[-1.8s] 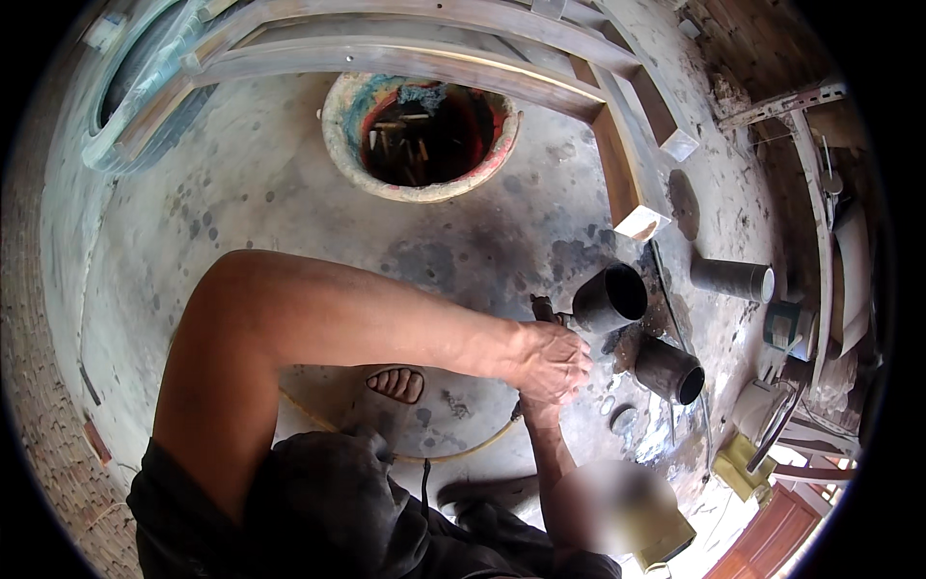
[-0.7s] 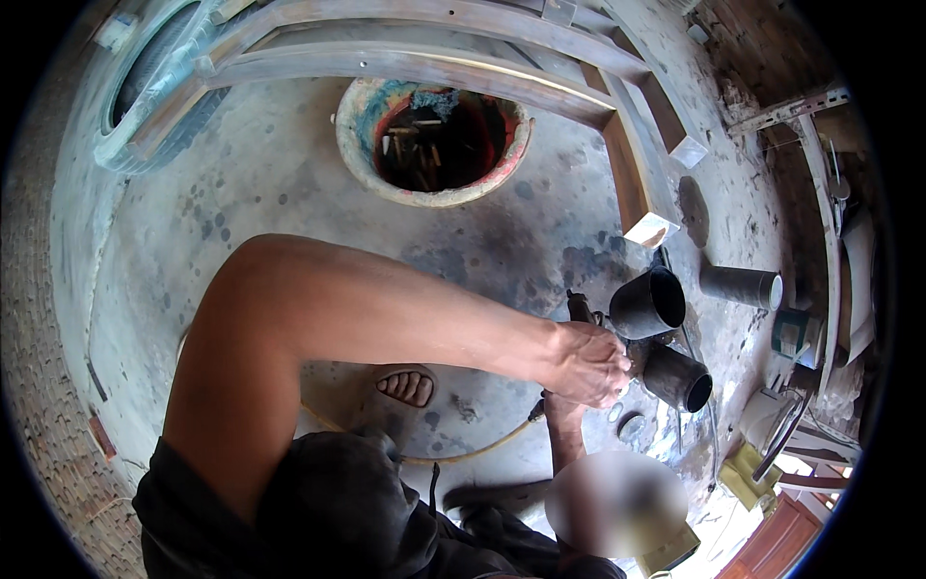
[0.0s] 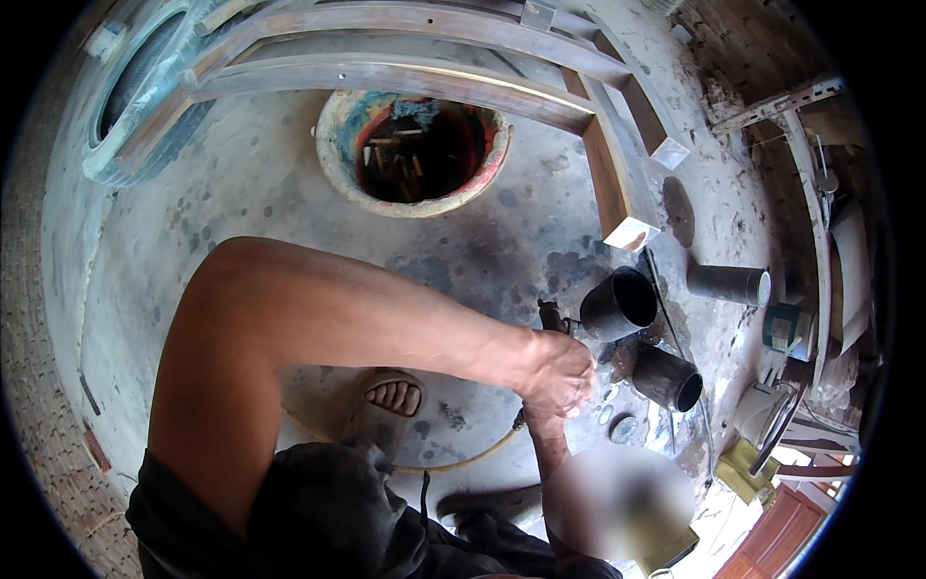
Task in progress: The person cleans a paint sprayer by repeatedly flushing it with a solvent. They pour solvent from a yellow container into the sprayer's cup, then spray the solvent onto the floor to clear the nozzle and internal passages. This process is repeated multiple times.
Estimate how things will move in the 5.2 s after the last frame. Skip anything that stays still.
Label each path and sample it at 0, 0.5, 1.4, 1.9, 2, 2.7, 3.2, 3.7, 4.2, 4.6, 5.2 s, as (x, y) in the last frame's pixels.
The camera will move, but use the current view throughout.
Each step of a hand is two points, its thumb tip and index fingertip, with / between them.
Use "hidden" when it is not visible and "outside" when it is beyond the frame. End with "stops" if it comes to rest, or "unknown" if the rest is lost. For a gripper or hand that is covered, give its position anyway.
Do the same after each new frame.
black spray gun with paint cup: (554, 320) (574, 315) (618, 331) (626, 329) (620, 328) (581, 334) (588, 338) (549, 329) (531, 329) (507, 329) (510, 337)
dark open metal can: (667, 379) (667, 379) (667, 379) (667, 379) (667, 379) (667, 379) (667, 379) (667, 379) (667, 379) (671, 383) (673, 435)
yellow air hose: (454, 465) (454, 465) (472, 457) (464, 442) (460, 439) (450, 436) (445, 437) (448, 442) (235, 396) (220, 387) (233, 368)
left hand: (575, 389)/(574, 387) (577, 370)/(574, 370) (566, 364)/(568, 360) (546, 383)/(557, 399) (542, 379)/(554, 397) (508, 391)/(514, 391) (514, 385)/(522, 391) (564, 387)/(562, 352) (520, 356)/(519, 340) (496, 351)/(504, 328) (492, 355)/(504, 332)
right hand: (538, 365)/(558, 346) (547, 361)/(567, 342) (591, 340)/(606, 315) (602, 332)/(608, 310) (596, 333)/(600, 314) (557, 347)/(595, 319) (571, 343)/(582, 327) (511, 347)/(549, 323) (579, 439)/(602, 421) (662, 413)/(673, 402) (671, 459)/(684, 454)

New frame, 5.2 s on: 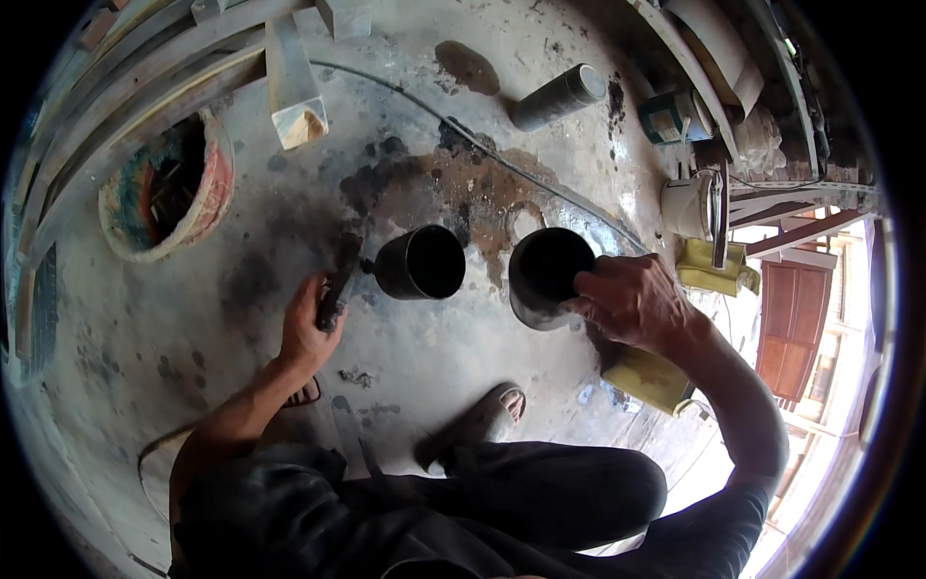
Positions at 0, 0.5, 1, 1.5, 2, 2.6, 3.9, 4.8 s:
black spray gun with paint cup: (343, 278) (353, 286) (357, 286) (357, 287) (360, 288) (360, 287) (359, 289) (324, 288)
dark open metal can: (551, 278) (502, 310) (481, 308) (465, 304) (457, 305) (451, 305) (443, 304) (611, 183)
yellow air hose: (153, 446) (181, 420) (196, 414) (199, 412) (203, 411) (205, 408) (205, 408) (159, 461)
right hand: (574, 303)/(589, 290) (523, 343)/(546, 315) (499, 339)/(544, 312) (491, 333)/(542, 308) (490, 332)/(535, 309) (488, 330)/(530, 306) (489, 321)/(517, 304) (627, 193)/(633, 208)

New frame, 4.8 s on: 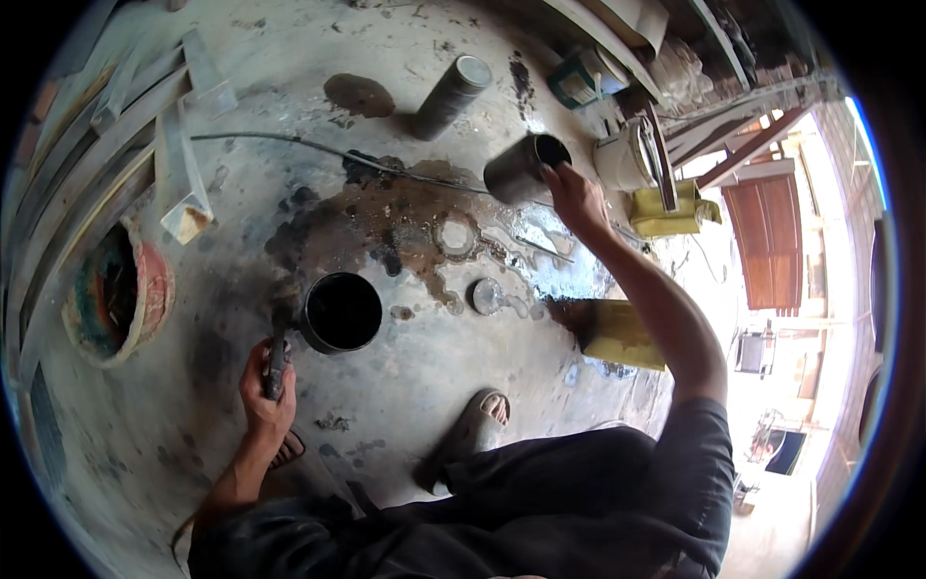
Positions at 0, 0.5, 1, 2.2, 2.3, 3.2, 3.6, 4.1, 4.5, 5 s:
black spray gun with paint cup: (278, 352) (273, 356) (280, 338) (310, 292) (311, 290) (338, 252) (328, 270) (306, 270) (310, 281) (307, 288)
dark open metal can: (525, 169) (516, 150) stops
round gray paint cup lid: (486, 295) (486, 295) (492, 302) (385, 216) (384, 211) (368, 150) (345, 174) (320, 187) (321, 190) (312, 199)
yellow air hose: (176, 538) (170, 526) (164, 515) (146, 539) (146, 539) (141, 528) (295, 417) (315, 409) (310, 426) (307, 440)
left hand: (289, 366)/(280, 343) (283, 367)/(279, 347) (291, 358)/(280, 341) (320, 328)/(293, 299) (325, 325)/(296, 293) (381, 363)/(320, 317) (360, 431)/(346, 395) (357, 434)/(356, 411) (349, 435)/(348, 415) (346, 433)/(346, 417)
right hand: (548, 173)/(560, 186) (523, 178)/(538, 160) (491, 317)/(490, 284) (396, 352)/(390, 277) (381, 373)/(370, 295) (336, 285)/(331, 234) (319, 295)/(322, 257) (300, 292)/(301, 252) (296, 304)/(300, 273) (295, 308)/(297, 281)

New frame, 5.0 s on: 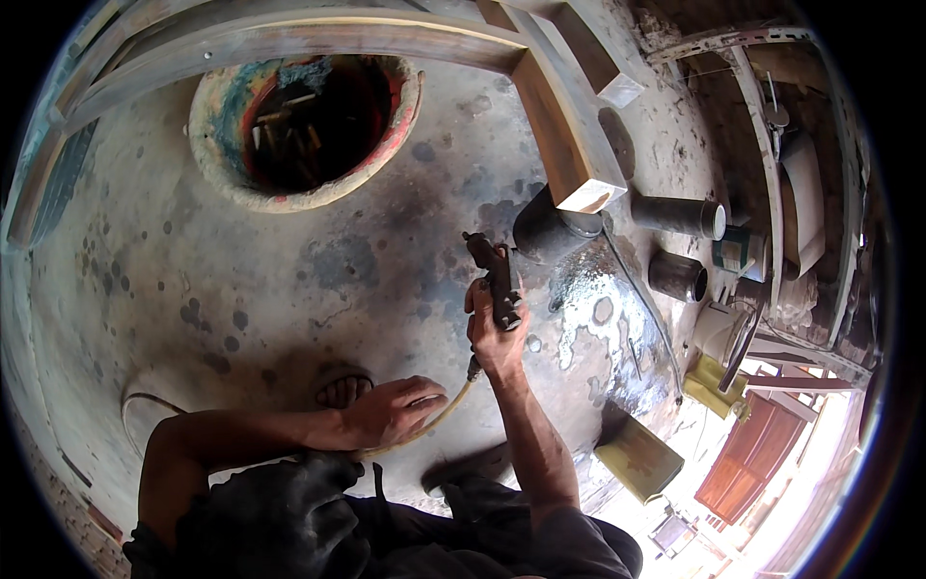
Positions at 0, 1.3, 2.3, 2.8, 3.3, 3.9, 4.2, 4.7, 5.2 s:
black spray gun with paint cup: (501, 275) (504, 274) (498, 272) (490, 253) (494, 261) (496, 275) stops
left hand: (424, 414)/(442, 403) (429, 381)/(450, 368) (459, 321)/(477, 306) (489, 313)/(527, 306) (507, 329)/(507, 325) (468, 353)/(504, 334) (464, 340)/(500, 320) (476, 331)/(510, 308) (476, 334)/(511, 311)
right hand: (480, 285)/(489, 259) (480, 283)/(491, 257) (476, 288)/(492, 257) (463, 298)/(478, 277) (468, 301)/(484, 288) (478, 288)/(484, 269) (472, 285)/(488, 256) (469, 296)/(488, 259) (468, 300)/(487, 264)

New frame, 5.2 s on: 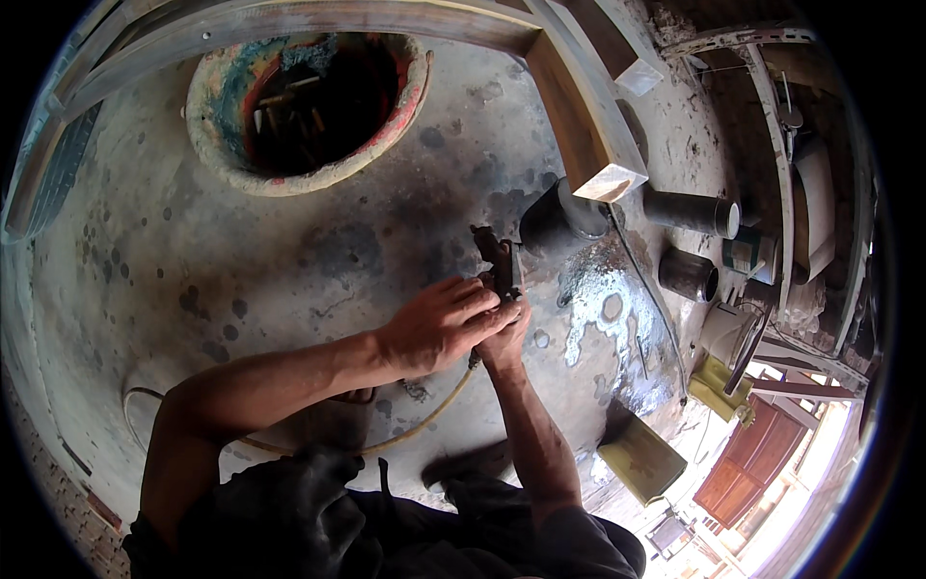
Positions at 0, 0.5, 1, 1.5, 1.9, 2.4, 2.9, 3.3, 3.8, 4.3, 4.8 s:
black spray gun with paint cup: (503, 265) (496, 250) (490, 246) (491, 255) (493, 259) (497, 263) (492, 265) (491, 263) (492, 264) (491, 265) (490, 253)
left hand: (482, 328)/(519, 305) (501, 305)/(518, 301) (507, 311)/(511, 307) (498, 319)/(515, 311) (491, 324)/(519, 311) (496, 329)/(518, 315) (492, 331)/(518, 314) (491, 329)/(515, 313) (489, 332)/(517, 315) (493, 333)/(511, 318) (488, 323)/(522, 323)
right hand: (475, 292)/(495, 255) (480, 299)/(481, 283) (481, 299)/(488, 289) (464, 304)/(488, 275) (467, 302)/(493, 264) (469, 304)/(494, 266) (466, 305)/(488, 266) (466, 304)/(487, 266) (467, 304)/(490, 266) (466, 306)/(490, 266) (463, 310)/(480, 279)

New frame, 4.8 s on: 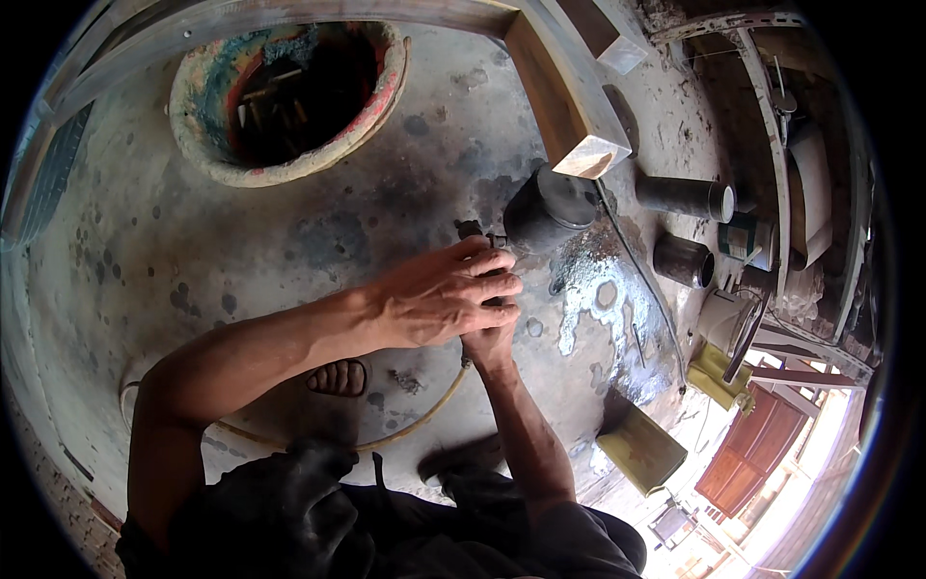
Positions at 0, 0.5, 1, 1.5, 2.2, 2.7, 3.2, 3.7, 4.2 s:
black spray gun with paint cup: (477, 240) (470, 244) (475, 247) (493, 264) (490, 269) (489, 268) (491, 271) (500, 270) (489, 268)
round gray paint cup lid: (569, 197) (561, 205) (567, 205) (572, 197) (567, 199) (568, 197) (570, 201) (585, 206) (569, 196)
yellow air hose: (412, 424) (412, 424) (412, 424) (412, 424) (433, 413) stops
left hand: (476, 311)/(512, 310) (489, 323)/(497, 319) (485, 325)/(494, 320) (462, 362)/(492, 346) (413, 443)/(442, 435) stops
right hand: (452, 299)/(469, 267) (448, 297)/(468, 269) (453, 301)/(469, 269) (471, 283)/(487, 252) (468, 283)/(489, 248) (469, 279)/(492, 243) (468, 285)/(491, 248) (477, 279)/(504, 243) (467, 283)/(488, 243)

